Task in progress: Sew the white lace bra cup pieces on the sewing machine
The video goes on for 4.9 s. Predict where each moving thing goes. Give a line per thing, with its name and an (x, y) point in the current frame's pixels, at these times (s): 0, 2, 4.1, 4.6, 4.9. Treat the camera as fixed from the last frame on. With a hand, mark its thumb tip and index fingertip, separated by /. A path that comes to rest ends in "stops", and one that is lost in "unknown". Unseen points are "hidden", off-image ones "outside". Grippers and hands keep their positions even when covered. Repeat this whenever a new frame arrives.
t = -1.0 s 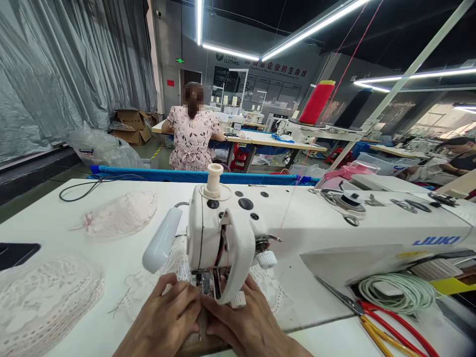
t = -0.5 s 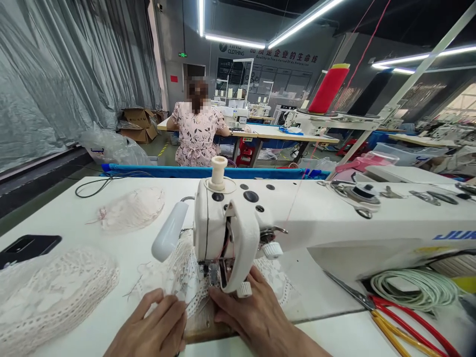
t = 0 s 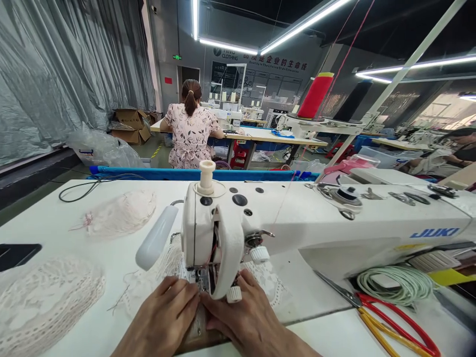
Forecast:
white lace bra cup piece: (160, 283) (150, 356) outside hidden hidden
white lace bra cup piece: (266, 284) (296, 279) outside hidden hidden
left hand: (193, 300)/(206, 300) (164, 309)/(157, 321) unknown
right hand: (204, 319)/(203, 296) (238, 299)/(233, 289) unknown

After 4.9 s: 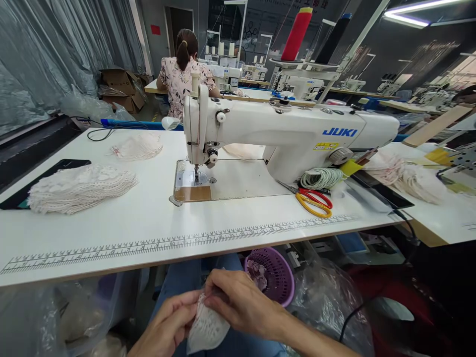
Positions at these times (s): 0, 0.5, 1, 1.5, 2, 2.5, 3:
white lace bra cup piece: (207, 326) (206, 328) (200, 330) (200, 330) (196, 331) (189, 334) (196, 344)
left hand: (202, 298)/(212, 293) (200, 317)/(210, 313) (199, 319)/(203, 317) (205, 326)/(197, 337) (200, 330)/(193, 336) (194, 323)/(182, 340) (191, 328)/(179, 349)
right hand: (211, 300)/(209, 297) (219, 336)/(220, 305) (214, 337)/(208, 295) (212, 335)/(214, 323) (207, 329)/(206, 327) (209, 337)/(211, 322) (214, 350)/(211, 335)

